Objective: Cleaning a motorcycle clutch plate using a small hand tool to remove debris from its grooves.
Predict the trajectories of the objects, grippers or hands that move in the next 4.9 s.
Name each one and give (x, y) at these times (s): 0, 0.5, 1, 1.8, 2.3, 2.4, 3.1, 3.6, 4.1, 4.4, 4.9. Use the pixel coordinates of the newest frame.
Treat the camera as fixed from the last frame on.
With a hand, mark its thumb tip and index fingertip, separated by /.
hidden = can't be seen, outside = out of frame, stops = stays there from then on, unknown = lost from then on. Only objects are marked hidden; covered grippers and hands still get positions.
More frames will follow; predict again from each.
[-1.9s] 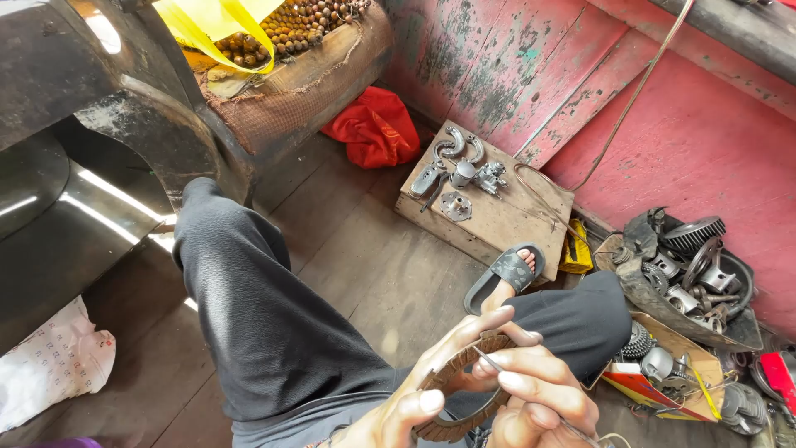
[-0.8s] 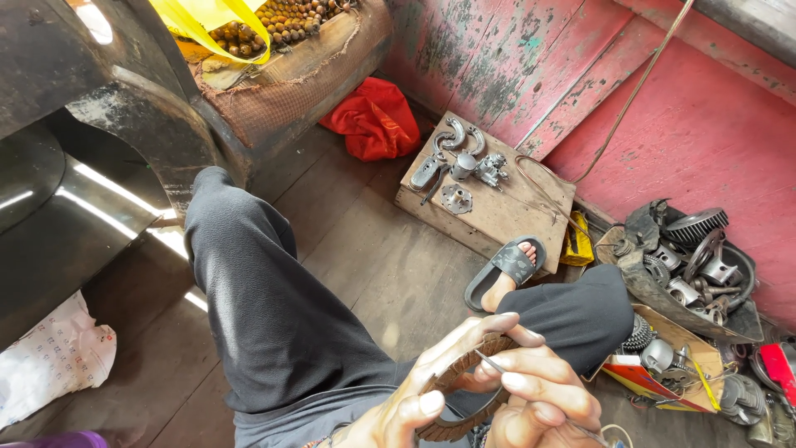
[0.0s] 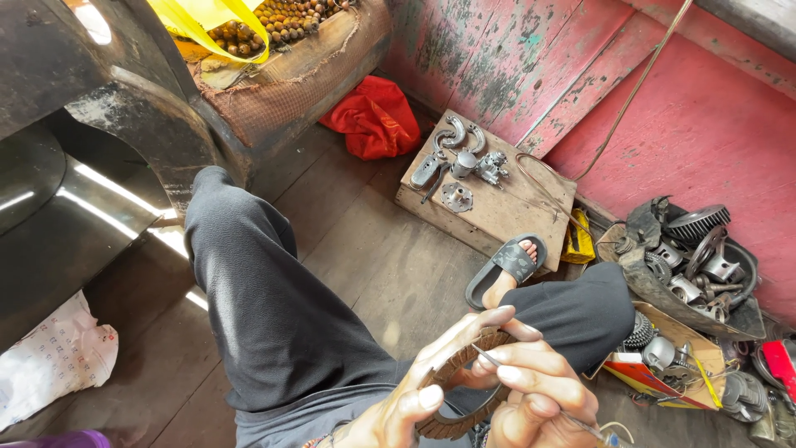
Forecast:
blue-handled screwdriver: (595, 433) (597, 433) (590, 427) (591, 430) (599, 428) (596, 427) (602, 416) (609, 393) (607, 399) (620, 397) (612, 403)
left hand: (435, 390)/(511, 313) (437, 389)/(513, 313) (439, 387)/(504, 309) (436, 391)/(508, 314) (435, 379)/(507, 310) (433, 381)/(508, 310) (431, 378)/(501, 306) (438, 372)/(504, 303) (434, 377)/(501, 306) stops
right hand: (547, 392)/(515, 379) (559, 392)/(519, 379) (547, 392)/(507, 375) (548, 395)/(513, 381) (557, 396)/(509, 382) (546, 395)/(498, 384) (546, 381)/(501, 376) (552, 371)/(508, 375) (551, 372)/(509, 372) (567, 381)/(522, 379) (553, 376)/(510, 374)

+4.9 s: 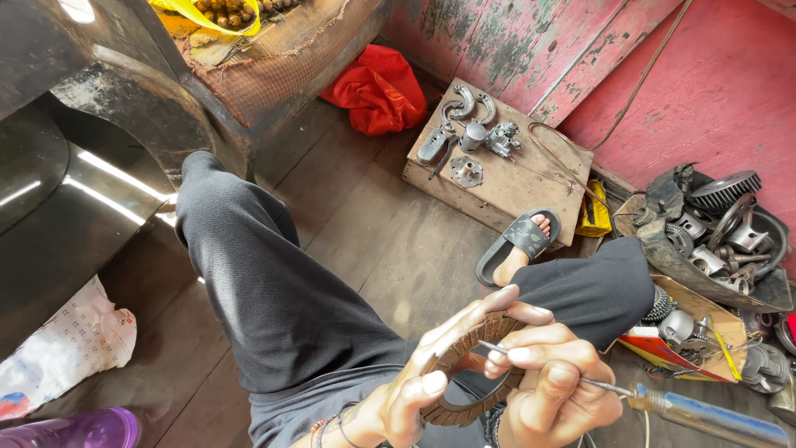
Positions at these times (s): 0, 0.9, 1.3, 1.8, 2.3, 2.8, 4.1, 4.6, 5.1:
brown ring-shaped clutch plate: (474, 368) (474, 365) (470, 358) (446, 255) (411, 152) (398, 98) (449, 91) (451, 109) (451, 97)
blue-handled screwdriver: (632, 395) (635, 391) (618, 388) (623, 270) (537, 251) (493, 268) (527, 89) (527, 96) (537, 99)
left hand: (440, 376)/(513, 293) (439, 372)/(514, 290) (439, 364)/(510, 283) (419, 221)/(466, 185) (383, 109)/(430, 102) (376, 54)/(419, 58) (439, 70)/(472, 69) (439, 89)/(471, 86) (444, 68)/(481, 86)
right hand: (567, 366)/(520, 362) (581, 370)/(533, 363) (558, 354)/(517, 346) (592, 253)/(561, 254) (493, 227)/(475, 248) (456, 255)/(462, 264) (487, 88)/(462, 86) (493, 91)/(471, 96) (499, 98)/(483, 102)

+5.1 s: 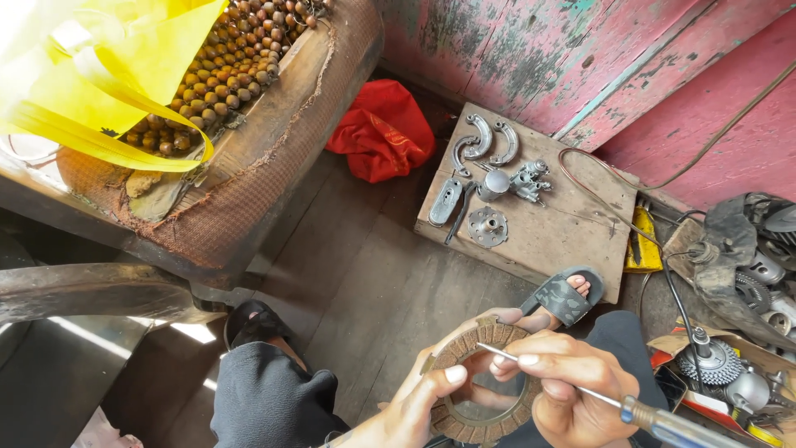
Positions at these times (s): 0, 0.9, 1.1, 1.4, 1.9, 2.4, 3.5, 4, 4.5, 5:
blue-handled screwdriver: (624, 407) (602, 422) (599, 421) (602, 420) (604, 430) (611, 432) (618, 433) (613, 433) (611, 428) (605, 429)
left hand: (466, 364)/(521, 313) (463, 366)/(520, 329) (463, 365)/(523, 332) (466, 363)/(525, 320) (463, 369)/(521, 318) (465, 374)/(524, 352) (463, 382)/(528, 349) (463, 382)/(527, 326) (464, 380)/(526, 328) (462, 380)/(521, 330)
right hand: (557, 386)/(529, 361) (542, 384)/(519, 361) (537, 380)/(516, 362) (540, 380)/(520, 364) (542, 385)/(523, 367) stops

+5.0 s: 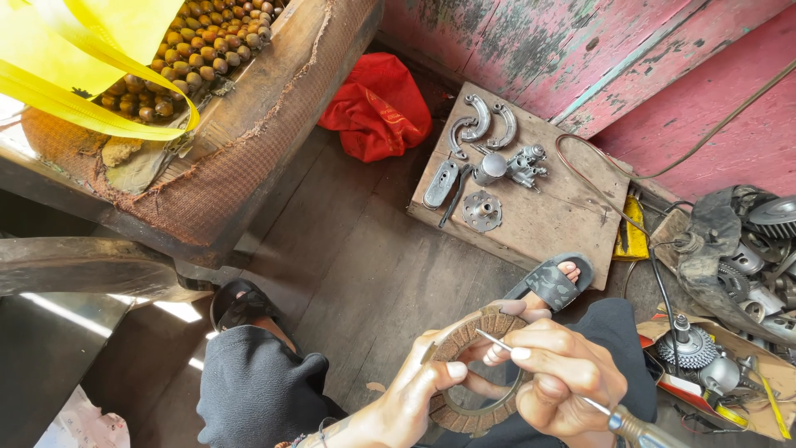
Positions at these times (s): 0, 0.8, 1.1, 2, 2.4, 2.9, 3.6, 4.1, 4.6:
brown ring-shaped clutch plate: (478, 371) (478, 372) (479, 372) (479, 372) (479, 373) (478, 373) (480, 375) (450, 353) (395, 437)
blue-handled screwdriver: (612, 416) (615, 419) (622, 420) (619, 413) (624, 413) (624, 416) (594, 411) (565, 367) (492, 425)
left hand: (469, 366)/(527, 315) (468, 369)/(524, 312) (469, 368)/(531, 322) (467, 370)/(532, 319) (467, 369)/(534, 325) (467, 371)/(532, 323) (472, 370)/(527, 314) (422, 318)/(456, 310) (394, 412)/(393, 405)
right hand: (551, 377)/(526, 356) (553, 380)/(527, 359) (561, 384)/(534, 364) (552, 380)/(528, 364) (552, 381)/(528, 366) (554, 383)/(532, 366) (530, 376)/(510, 370) (521, 355)/(481, 333) outside

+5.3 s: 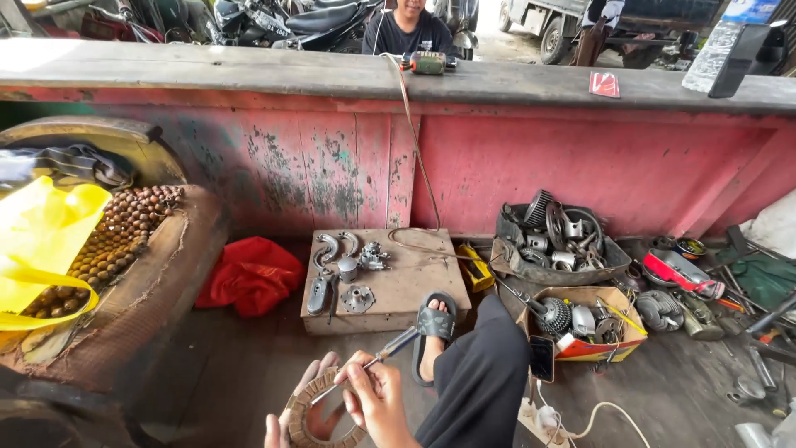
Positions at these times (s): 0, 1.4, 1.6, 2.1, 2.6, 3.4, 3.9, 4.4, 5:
brown ring-shaped clutch plate: (326, 413) (331, 440) outside outside outside outside outside outside outside
blue-handled screwdriver: (373, 362) (393, 440) outside outside outside outside outside outside outside
left hand: (270, 408)/(319, 364) (284, 446)/(335, 377) (299, 446)/(344, 398) outside/(353, 399) outside/(353, 407) (328, 446)/(367, 411) unknown
right hand: (351, 364)/(339, 386) (358, 431)/(335, 429) (355, 440)/(331, 442) (367, 445)/(345, 447) outside/(335, 445) outside outside outside outside

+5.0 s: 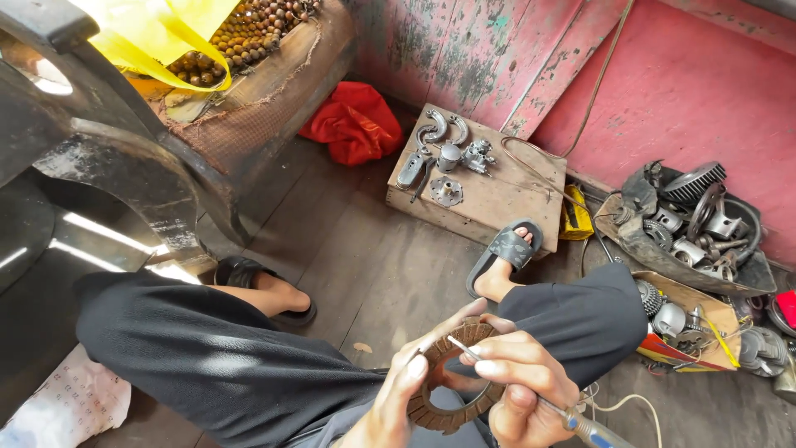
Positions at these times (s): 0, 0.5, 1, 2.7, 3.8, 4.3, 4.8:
blue-handled screwdriver: (562, 416) (572, 420) (570, 427) (570, 393) (574, 407) (581, 403) (568, 419)
left hand: (424, 359)/(485, 306) (422, 359)/(486, 308) (426, 360)/(487, 314) (413, 353)/(478, 309) (416, 364)/(486, 313) (406, 358)/(487, 318) (410, 361)/(490, 321)
right hand: (527, 388)/(483, 369) (538, 396)/(497, 374) (537, 397)/(502, 380) (525, 373)/(473, 367) (537, 390)/(488, 369) (540, 381)/(496, 367) (531, 385)/(496, 371)

